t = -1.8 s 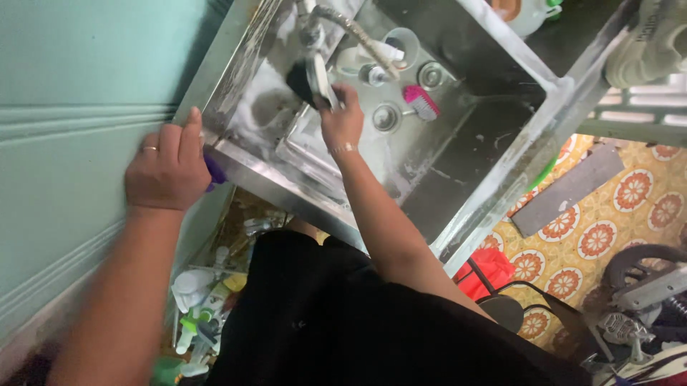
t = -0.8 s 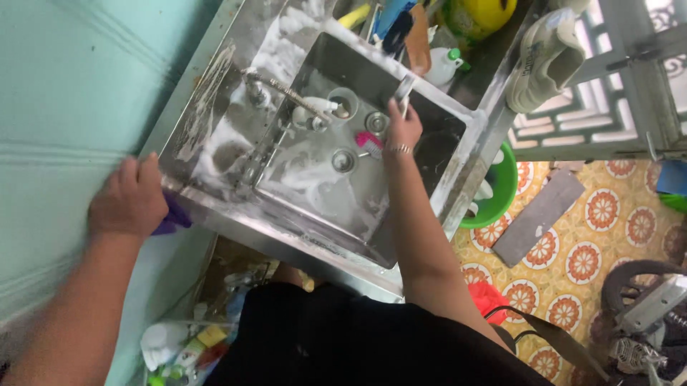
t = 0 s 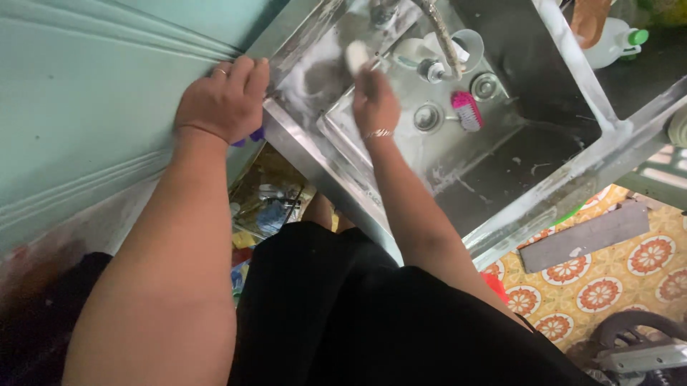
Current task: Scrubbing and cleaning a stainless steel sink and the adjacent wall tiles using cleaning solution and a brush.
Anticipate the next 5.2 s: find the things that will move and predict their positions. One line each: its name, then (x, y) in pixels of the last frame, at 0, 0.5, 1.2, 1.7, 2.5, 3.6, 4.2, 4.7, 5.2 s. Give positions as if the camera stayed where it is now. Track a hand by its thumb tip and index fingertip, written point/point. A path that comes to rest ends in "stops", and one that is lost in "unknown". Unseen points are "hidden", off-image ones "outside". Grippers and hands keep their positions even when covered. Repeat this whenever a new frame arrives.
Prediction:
white scrub brush: (359, 60) (315, 106) (318, 112) (346, 78) (353, 73) (333, 63) (319, 63) (311, 90) (345, 37)
right hand: (348, 90)/(352, 81) (332, 112)/(336, 105) (334, 115)/(341, 109) (351, 98)/(355, 95) (348, 92)/(357, 88) (338, 82)/(345, 78) (326, 79)/(335, 73) (322, 99)/(327, 87) (342, 61)/(349, 58)

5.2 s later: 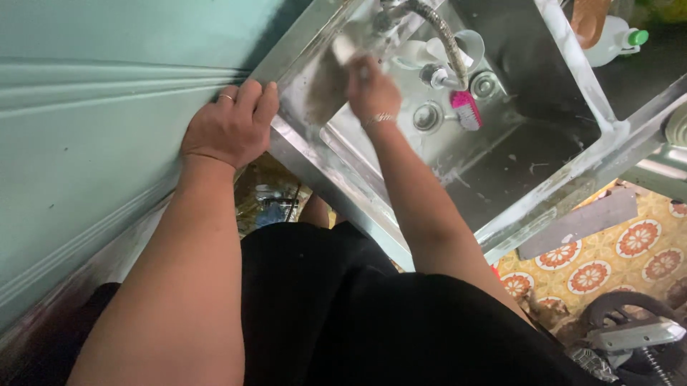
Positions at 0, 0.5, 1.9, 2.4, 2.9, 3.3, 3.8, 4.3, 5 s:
white scrub brush: (345, 51) (345, 48) (319, 74) (328, 70) (351, 52) (328, 66) (336, 55) (320, 70) (332, 62)
right hand: (342, 76)/(349, 73) (342, 71)/(352, 62) (335, 82)/(335, 74) (347, 87)/(346, 65) (346, 74)/(346, 62) (330, 82)/(334, 77) (337, 75)/(339, 67) (320, 93)/(324, 80) (328, 82)/(333, 73)

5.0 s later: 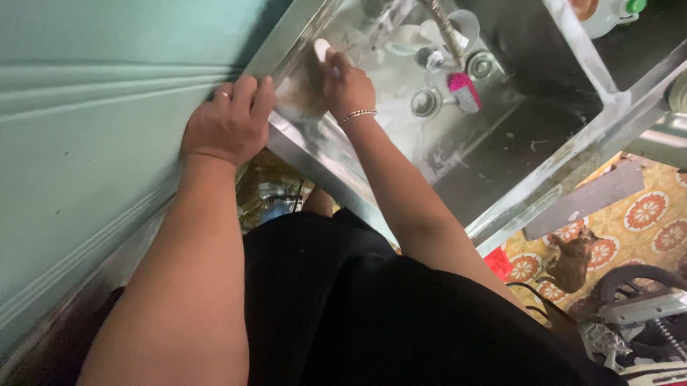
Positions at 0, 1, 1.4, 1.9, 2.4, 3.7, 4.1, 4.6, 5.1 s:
white scrub brush: (324, 53) (328, 68) (368, 52) (341, 80) (330, 93) (332, 80) (332, 78) (338, 81) (383, 36)
right hand: (322, 73)/(326, 64) (341, 87)/(340, 76) (360, 72)/(367, 71) (345, 98)/(348, 91) (340, 104)/(340, 98) (339, 93)/(340, 89) (338, 92)/(343, 89) (355, 87)/(357, 86) (373, 54)/(381, 50)

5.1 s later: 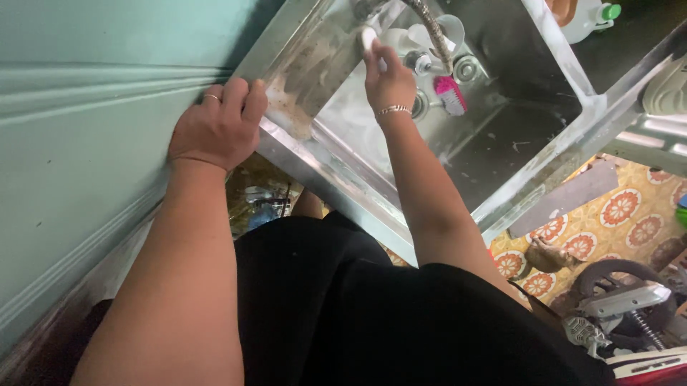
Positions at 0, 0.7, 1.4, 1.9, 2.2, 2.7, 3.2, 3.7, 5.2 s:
white scrub brush: (370, 42) (359, 54) (320, 89) (319, 78) (310, 95) (312, 90) (342, 65) (342, 55) (387, 107)
left hand: (253, 103)/(255, 82) (249, 102)/(254, 81) (245, 99)/(250, 76) (243, 108)/(249, 82) (242, 104)/(246, 79) (240, 103)/(246, 78) (241, 102)/(246, 78) (236, 98)/(241, 75) (203, 65)/(202, 70)
right hand: (361, 60)/(369, 55) (356, 66)/(363, 61) (327, 88)/(331, 85) (328, 85)/(331, 72) (324, 103)/(324, 97) (325, 94)/(327, 87) (335, 83)/(340, 78) (336, 81)/(340, 76) (413, 95)/(434, 84)

